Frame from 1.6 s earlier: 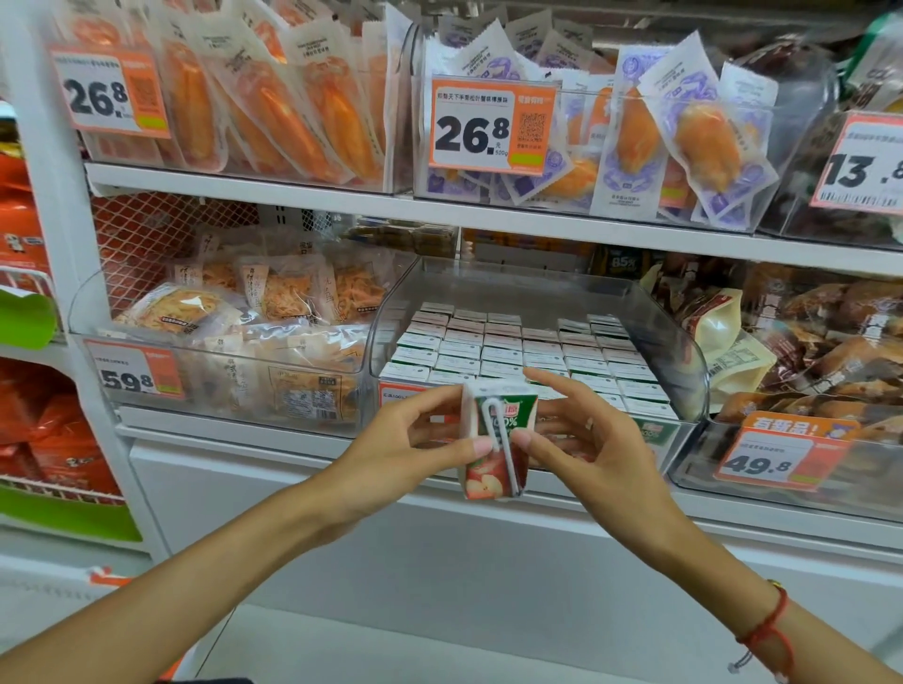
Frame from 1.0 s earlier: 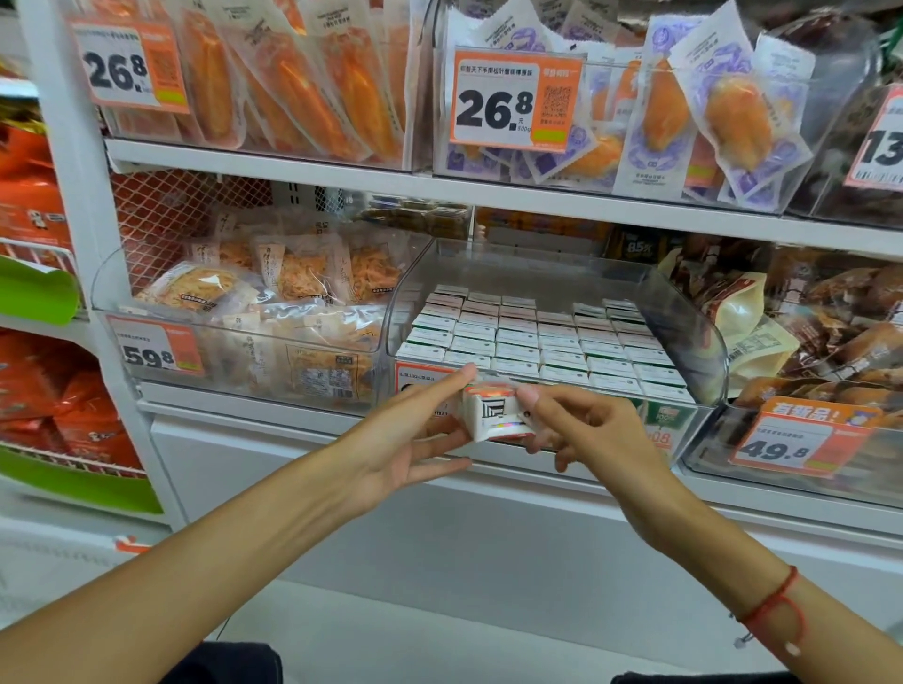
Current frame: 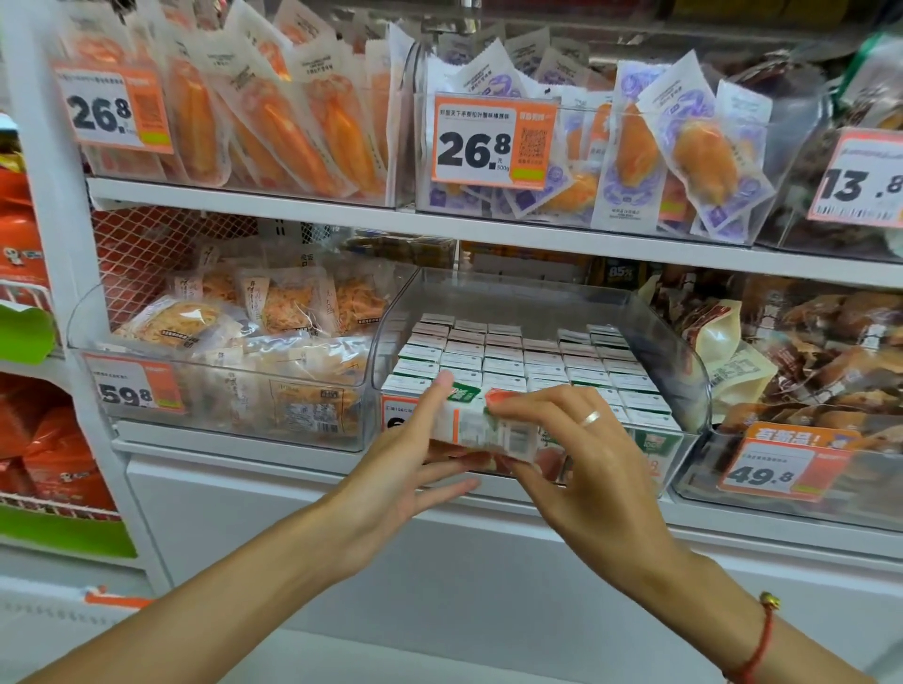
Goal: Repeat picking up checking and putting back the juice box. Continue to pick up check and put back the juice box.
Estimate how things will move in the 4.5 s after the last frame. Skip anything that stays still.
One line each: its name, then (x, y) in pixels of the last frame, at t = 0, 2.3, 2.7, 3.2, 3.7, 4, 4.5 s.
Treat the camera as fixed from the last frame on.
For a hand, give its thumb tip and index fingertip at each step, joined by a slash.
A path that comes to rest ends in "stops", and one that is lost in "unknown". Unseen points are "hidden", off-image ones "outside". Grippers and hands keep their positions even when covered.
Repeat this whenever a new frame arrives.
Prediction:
small apple juice box: (484, 422) (537, 331) stops
small apple juice box: (613, 430) (613, 430) (613, 430) (613, 430) (613, 430) (613, 430) (631, 444)
left hand: (458, 381)/(493, 416) (542, 333)/(549, 324) (532, 332)/(545, 331) (607, 408)/(606, 407) (607, 417)/(595, 405) (608, 422)/(578, 408) (612, 425)/(572, 407)
right hand: (504, 461)/(493, 407) (597, 421)/(593, 411) (599, 420)/(592, 408) (667, 425)/(664, 396) (697, 429)/(708, 384) (707, 428)/(709, 397) (701, 419)/(708, 392)

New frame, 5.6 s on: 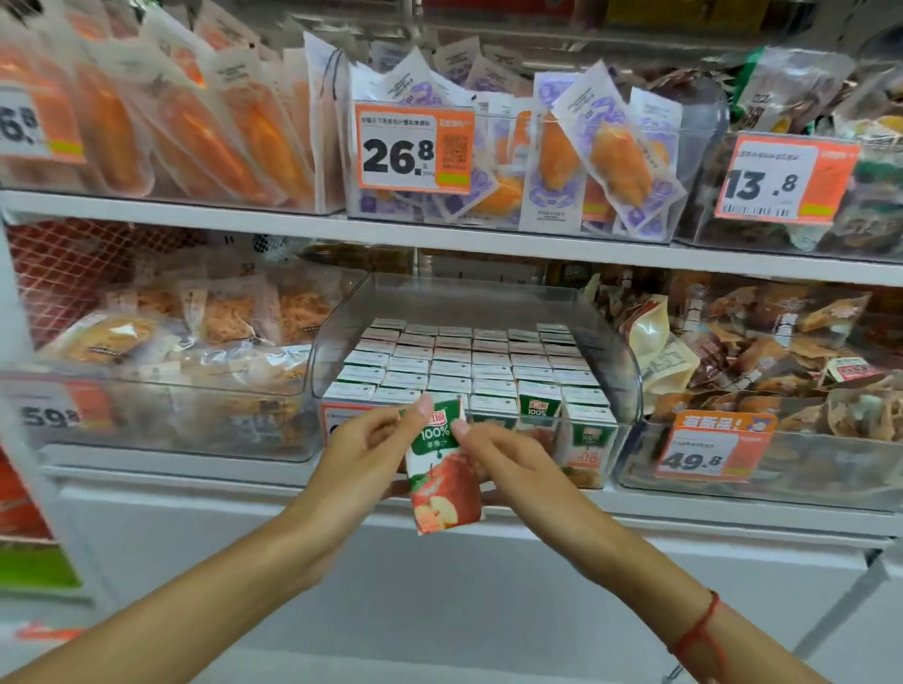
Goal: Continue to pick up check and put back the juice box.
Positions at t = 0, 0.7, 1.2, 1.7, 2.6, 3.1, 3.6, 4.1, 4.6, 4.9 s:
small apple juice box: (442, 465) (437, 443) (431, 436) (436, 457) (430, 437) (432, 431) (427, 438) (411, 439) (416, 421) (394, 433)
left hand: (428, 396)/(446, 423) (408, 439)/(425, 435) (406, 431)/(420, 416) (444, 475)/(439, 427) (429, 440)/(437, 409) (422, 429)/(426, 416) (406, 428)/(421, 411) (420, 432)/(422, 413) (428, 463)/(413, 377) (422, 445)/(393, 395)
right hand: (453, 422)/(438, 458) (439, 418)/(421, 424) (425, 477)/(435, 411) (443, 433)/(457, 443) (431, 466)/(426, 428) (413, 472)/(436, 430) (444, 448)/(432, 438) (405, 471)/(426, 432) (440, 414)/(427, 417) (437, 430)/(416, 394)

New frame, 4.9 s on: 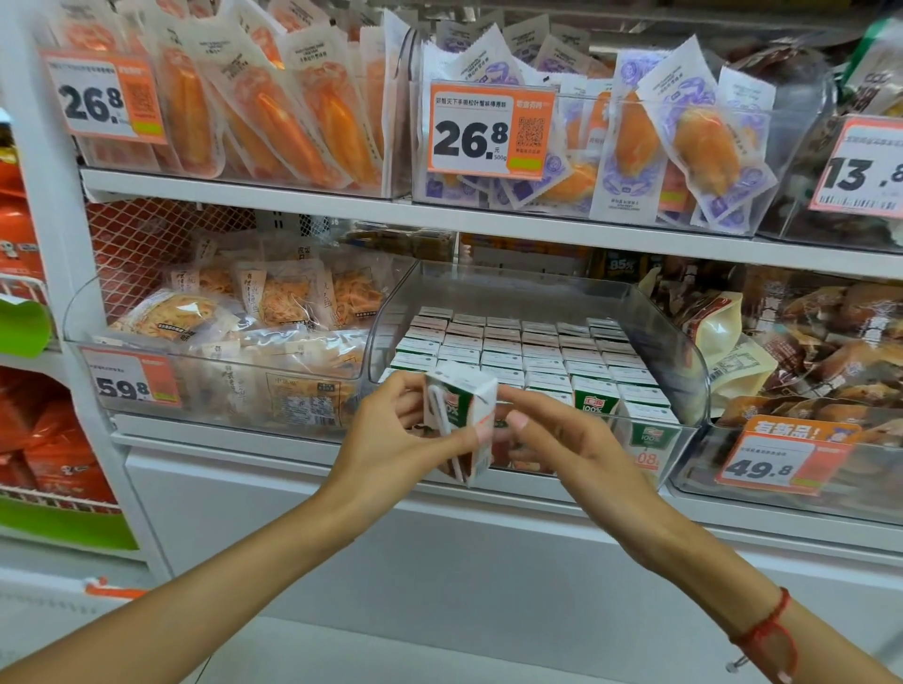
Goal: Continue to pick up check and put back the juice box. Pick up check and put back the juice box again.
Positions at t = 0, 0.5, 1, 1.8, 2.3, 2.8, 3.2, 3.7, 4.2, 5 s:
small apple juice box: (460, 423) (472, 421) (491, 450) (501, 406) (640, 344) (639, 376) (627, 446) (606, 432) stops
small apple juice box: (595, 396) (595, 396) (595, 396) (595, 396) (595, 396) (595, 396) (595, 396) (595, 396) (594, 388) (617, 351)
left hand: (490, 437)/(455, 385) (467, 409)/(452, 378) (475, 420)/(474, 440) (447, 363)/(470, 387) (592, 340)/(583, 326) (603, 366)/(615, 327) (601, 404)/(606, 399) (490, 405)/(491, 383) (472, 431)/(483, 397) (490, 408)/(499, 379)
right hand: (506, 422)/(484, 385) (489, 425)/(485, 374) (511, 399)/(494, 433) (513, 438)/(501, 391) (702, 392)/(725, 349) (703, 394)/(710, 359) (703, 394)/(708, 359) (618, 381)/(614, 352) (582, 393)/(585, 383) (638, 298)/(614, 301)

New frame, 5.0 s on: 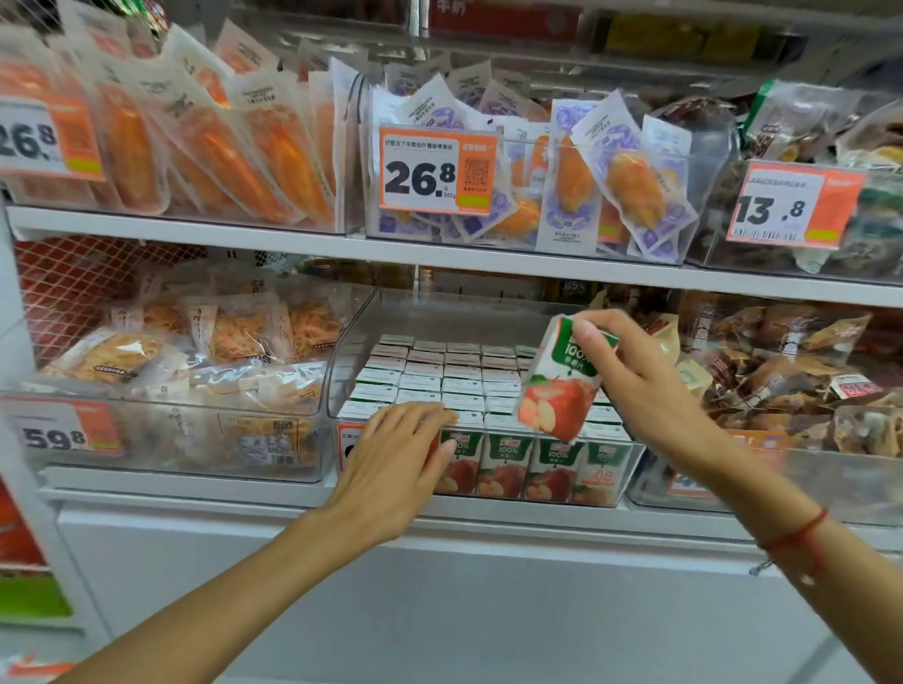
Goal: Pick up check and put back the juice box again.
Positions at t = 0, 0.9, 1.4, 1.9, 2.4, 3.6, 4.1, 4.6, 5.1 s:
small apple juice box: (564, 378) (445, 460) (440, 469) (439, 471) (450, 469) (438, 477) (432, 483) (454, 456) (464, 470)
left hand: (451, 437)/(459, 406) (431, 444)/(432, 435) (442, 444)/(449, 448) (436, 448)/(443, 425) (445, 463)/(443, 440) (416, 446)/(420, 443) (417, 451)/(408, 444) (439, 441)/(426, 407) (426, 441)/(445, 459)
right hand: (581, 328)/(560, 330) (463, 453)/(447, 446) (436, 512)/(447, 458) (439, 510)/(423, 480) (434, 520)/(465, 471) (457, 484)/(445, 442) (457, 478)/(446, 454) (452, 485)/(446, 447) (479, 494)/(463, 441)

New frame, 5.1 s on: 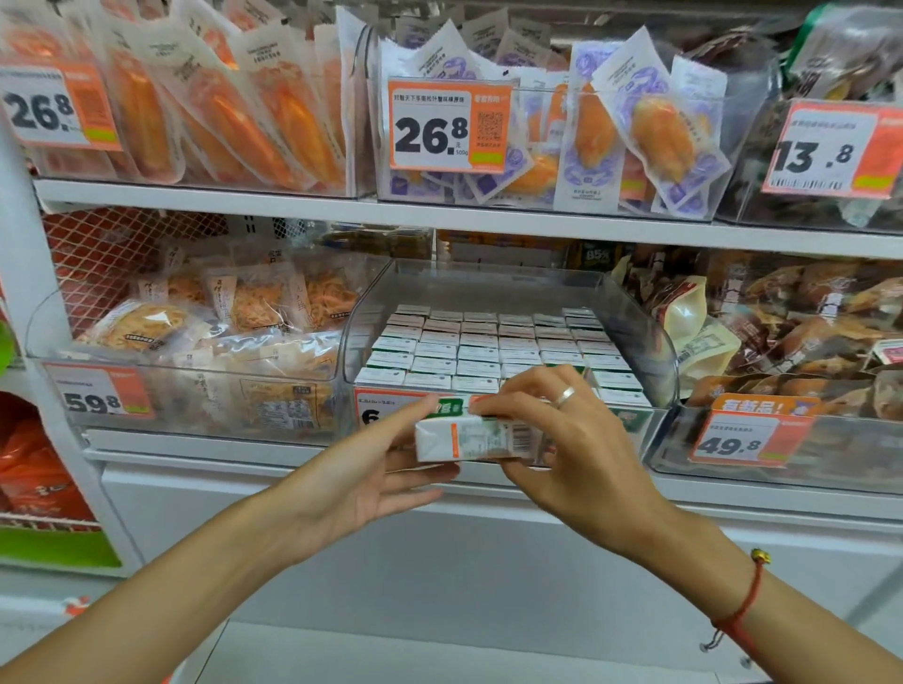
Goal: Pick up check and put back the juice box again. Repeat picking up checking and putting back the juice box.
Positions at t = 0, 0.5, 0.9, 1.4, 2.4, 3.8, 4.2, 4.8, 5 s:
small apple juice box: (477, 430) (526, 337) (564, 349) (570, 371) stops
small apple juice box: (563, 360) (563, 360) (563, 360) (563, 360) (563, 360) (569, 333) (536, 362) (466, 422) (463, 431)
left hand: (438, 402)/(459, 422) (501, 336)/(495, 331) (557, 344)/(547, 305) (576, 373)/(582, 348) (466, 406)/(470, 378) (456, 405)/(466, 382) (452, 372)/(463, 351) (453, 403)/(468, 412) (452, 411)/(461, 421)
right hand: (493, 455)/(476, 402) (639, 369)/(636, 335) (671, 379)/(671, 340) (670, 379)/(671, 334) (556, 379)/(550, 374) (572, 324)/(569, 296) (544, 312)/(536, 300) (482, 375)/(466, 391) (476, 386)/(461, 402)

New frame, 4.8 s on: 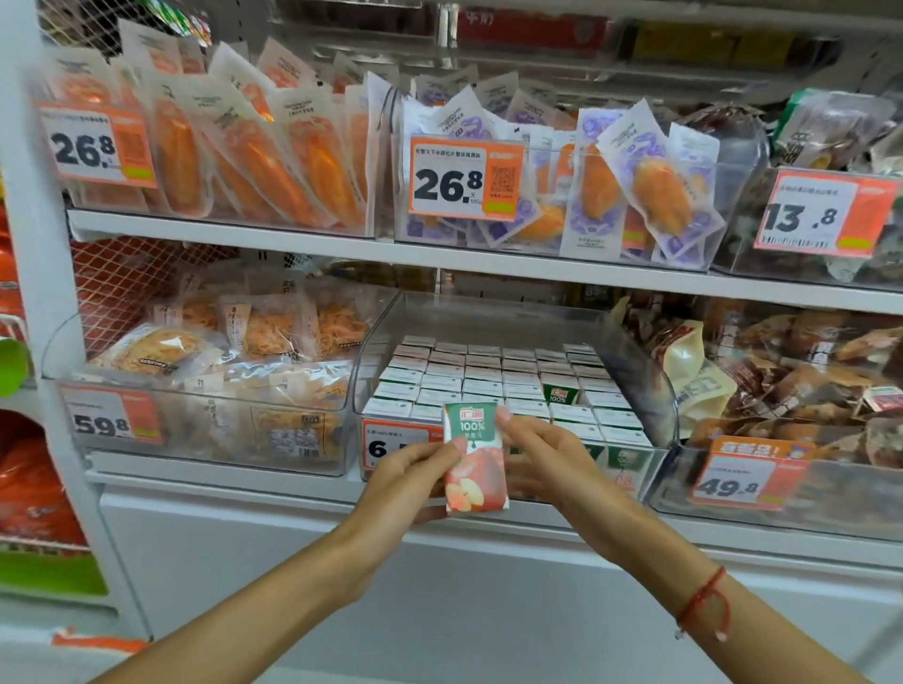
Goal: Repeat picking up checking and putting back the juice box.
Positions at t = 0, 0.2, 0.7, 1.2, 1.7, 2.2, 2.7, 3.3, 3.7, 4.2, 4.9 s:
small apple juice box: (474, 457) (471, 466) (448, 443) (450, 458) (458, 470) (454, 432) (463, 438) (467, 449) (489, 442) (481, 445) (481, 457)
left hand: (462, 438)/(476, 447) (460, 446)/(468, 456) (434, 427)/(446, 432) (433, 448)/(453, 452) (473, 454)/(458, 444) (446, 420)/(459, 413) (446, 435)/(456, 433) (449, 440)/(456, 409) (466, 468)/(474, 415) (458, 440)/(454, 391) (453, 436)/(455, 434)
right hand: (491, 412)/(473, 426) (484, 421)/(468, 436) (468, 471)/(454, 449) (452, 496)/(459, 456) (479, 431)/(473, 464) (465, 481)/(451, 445) (460, 476)/(474, 437) (491, 438)/(480, 419) (502, 471)/(493, 424) (507, 444)/(489, 394) (500, 426)/(478, 444)

